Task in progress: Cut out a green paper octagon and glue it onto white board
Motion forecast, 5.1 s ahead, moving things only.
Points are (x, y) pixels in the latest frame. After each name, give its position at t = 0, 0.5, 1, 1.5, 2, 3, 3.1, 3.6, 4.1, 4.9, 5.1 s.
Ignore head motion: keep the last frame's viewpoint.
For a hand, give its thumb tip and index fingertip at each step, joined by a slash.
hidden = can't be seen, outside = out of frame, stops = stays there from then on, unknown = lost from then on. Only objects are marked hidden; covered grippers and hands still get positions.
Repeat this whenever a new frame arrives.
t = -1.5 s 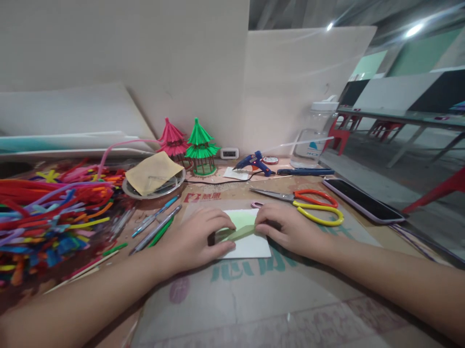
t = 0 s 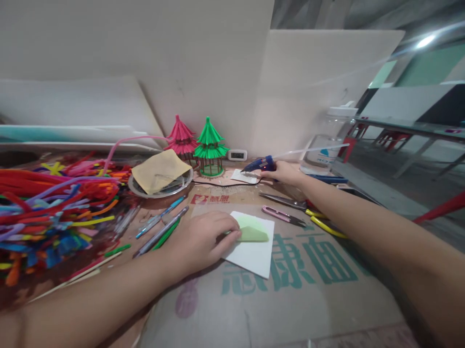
green paper octagon: (250, 230) (249, 231) (254, 238) (252, 239) (252, 239) (253, 239) (253, 238) (252, 239) (246, 232) (242, 234) (239, 231)
white square board: (248, 245) (246, 246) (255, 255) (252, 254) (251, 254) (253, 255) (253, 254) (255, 253) (249, 245) (241, 247) (237, 245)
blue hot glue gun: (260, 164) (311, 181) (299, 250) (282, 257) (279, 256) (290, 249) (292, 247) (302, 236) (302, 223) (296, 223) (294, 221)
left hand: (238, 234)/(237, 237) (238, 231)/(236, 237) (246, 244)/(240, 249) (245, 245)/(240, 250) (245, 244)/(241, 249) (245, 243)/(239, 248) (245, 242)/(239, 248) (241, 241)/(234, 247) (234, 236)/(229, 243) (228, 234)/(224, 239) (225, 233)/(221, 238)
right hand: (260, 174)/(264, 173) (290, 193)/(290, 200) (285, 280)/(295, 269) (268, 284)/(283, 261) (267, 283)/(281, 262) (277, 275)/(285, 255) (279, 273)/(287, 253) (289, 260)/(295, 243) (289, 245)/(295, 235) (290, 243)/(285, 232) (290, 240)/(282, 230)

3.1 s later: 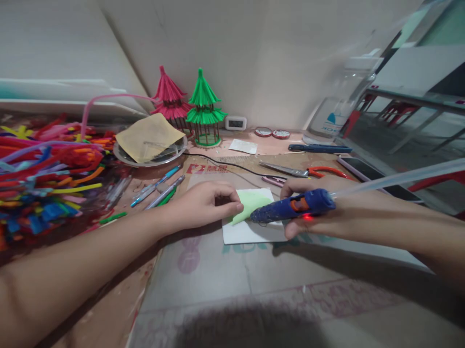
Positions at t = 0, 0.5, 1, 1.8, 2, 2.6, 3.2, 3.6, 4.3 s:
green paper octagon: (251, 203) (250, 205) (243, 198) (239, 200) stops
white square board: (251, 217) (253, 217) (246, 210) (238, 212) stops
blue hot glue gun: (294, 207) (305, 197) (305, 184) (300, 185) (298, 183) (312, 176) (301, 182) (300, 182) (295, 187)
left hand: (243, 207)/(236, 213) (239, 206)/(231, 213) (231, 202)/(226, 208) (225, 200)/(221, 205) (222, 199)/(217, 204) stops
right hand: (277, 232)/(285, 215) (288, 221)/(294, 206) (288, 207)/(293, 199) (289, 206)/(283, 197) (290, 203)/(281, 195) (298, 197)/(294, 193) (286, 201)/(279, 200) (287, 200)/(287, 198) (282, 205)/(281, 201)

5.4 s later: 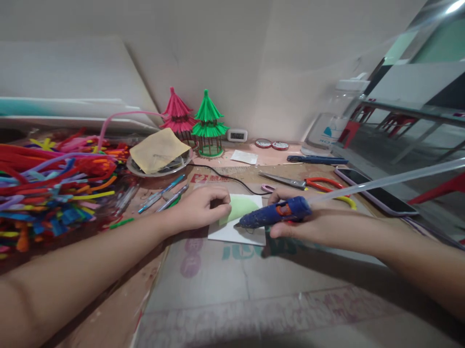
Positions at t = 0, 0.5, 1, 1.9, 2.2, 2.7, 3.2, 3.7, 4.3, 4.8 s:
blue hot glue gun: (276, 214) (260, 214) (270, 210) (286, 202) (291, 200) (292, 196) (273, 211) (257, 219) (310, 134) (259, 136)
left hand: (228, 207)/(221, 212) (227, 208)/(223, 212) (228, 208)/(222, 213) (229, 207)/(221, 212) (229, 207)/(220, 212) (228, 205)/(219, 211) (229, 207)/(221, 213) (229, 207)/(221, 214) (228, 207)/(220, 213) (232, 206)/(231, 212)
right hand: (264, 231)/(272, 219) (249, 231)/(263, 217) (259, 226)/(270, 215) (272, 220)/(280, 208) (278, 215)/(282, 205) (278, 217)/(278, 212) (263, 227)/(270, 215) (246, 233)/(259, 221) (298, 145)/(284, 166) (255, 144)/(258, 146)

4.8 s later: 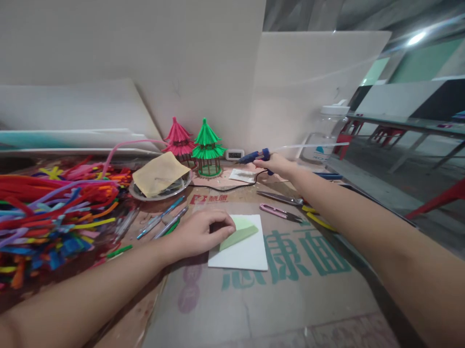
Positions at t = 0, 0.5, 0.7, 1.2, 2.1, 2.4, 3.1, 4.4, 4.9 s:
green paper octagon: (239, 231) (244, 240) (245, 241) (245, 242) (243, 244) (241, 245) (243, 247) stops
pink thread snips: (280, 213) (280, 213) (280, 213) (280, 213) (274, 213) (241, 238) (240, 243) (234, 241) (235, 247)
left hand: (232, 229)/(232, 235) (233, 249)/(247, 240) (237, 255)/(251, 244) (237, 260)/(239, 250) (237, 285)/(238, 222) (240, 285)/(234, 214) (242, 283)/(237, 215) (244, 283)/(239, 212) (243, 282)/(240, 213)
right hand: (253, 164)/(256, 165) (265, 176)/(269, 174) (281, 185)/(277, 179) (261, 252)/(247, 244) (278, 211)/(277, 214) (251, 230)/(240, 235) (248, 238)/(242, 244) (240, 236)/(237, 242) (243, 240)/(239, 249)

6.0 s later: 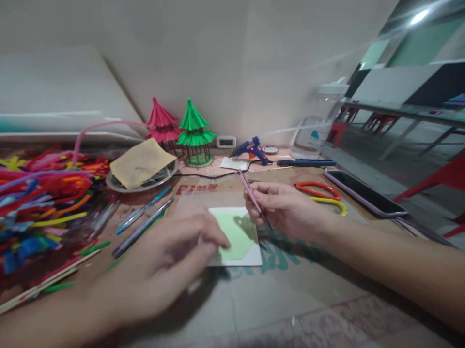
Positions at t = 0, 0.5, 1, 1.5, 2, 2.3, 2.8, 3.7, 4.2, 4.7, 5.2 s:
pink thread snips: (254, 198) (248, 208) (248, 215) (227, 245) (229, 225) (227, 228) (234, 235) (241, 221) (252, 242) (228, 229) (233, 242)
right hand: (249, 197)/(254, 201) (248, 205)/(249, 211) (248, 217)/(249, 227) (229, 247)/(230, 263) (235, 223)/(237, 226) (235, 222)/(230, 226) (240, 222)/(237, 228) (247, 213)/(244, 219) (255, 231)/(255, 238) (233, 224)/(230, 230) (242, 233)/(235, 240)

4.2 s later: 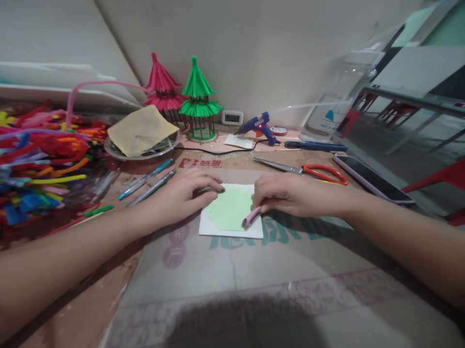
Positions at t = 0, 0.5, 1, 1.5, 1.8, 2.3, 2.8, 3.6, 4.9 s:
green paper octagon: (231, 210) (232, 211) (231, 211) (231, 213) (230, 211) (231, 211) (232, 213) (233, 221) (233, 219)
white square board: (231, 211) (232, 211) (231, 212) (232, 213) (232, 212) (232, 212) (234, 214) (233, 221) (233, 220)
pink thread snips: (252, 217) (229, 203) (233, 215) (226, 198) (223, 209) (223, 214) (228, 212) (229, 212) (242, 225)
left hand: (220, 194)/(222, 195) (219, 195)/(222, 196) (219, 195)/(222, 195) (219, 195)/(222, 196) (219, 195)/(223, 196) (219, 195)/(222, 196) (218, 197)/(222, 195) (220, 203)/(230, 203) (220, 203)/(229, 203)
right hand: (256, 206)/(256, 213) (234, 199)/(230, 204) (242, 207)/(235, 214) (237, 199)/(230, 202) (231, 208)/(227, 213) (229, 212)/(227, 218) (240, 207)/(232, 210) (235, 211)/(234, 215) (248, 226)/(246, 231)

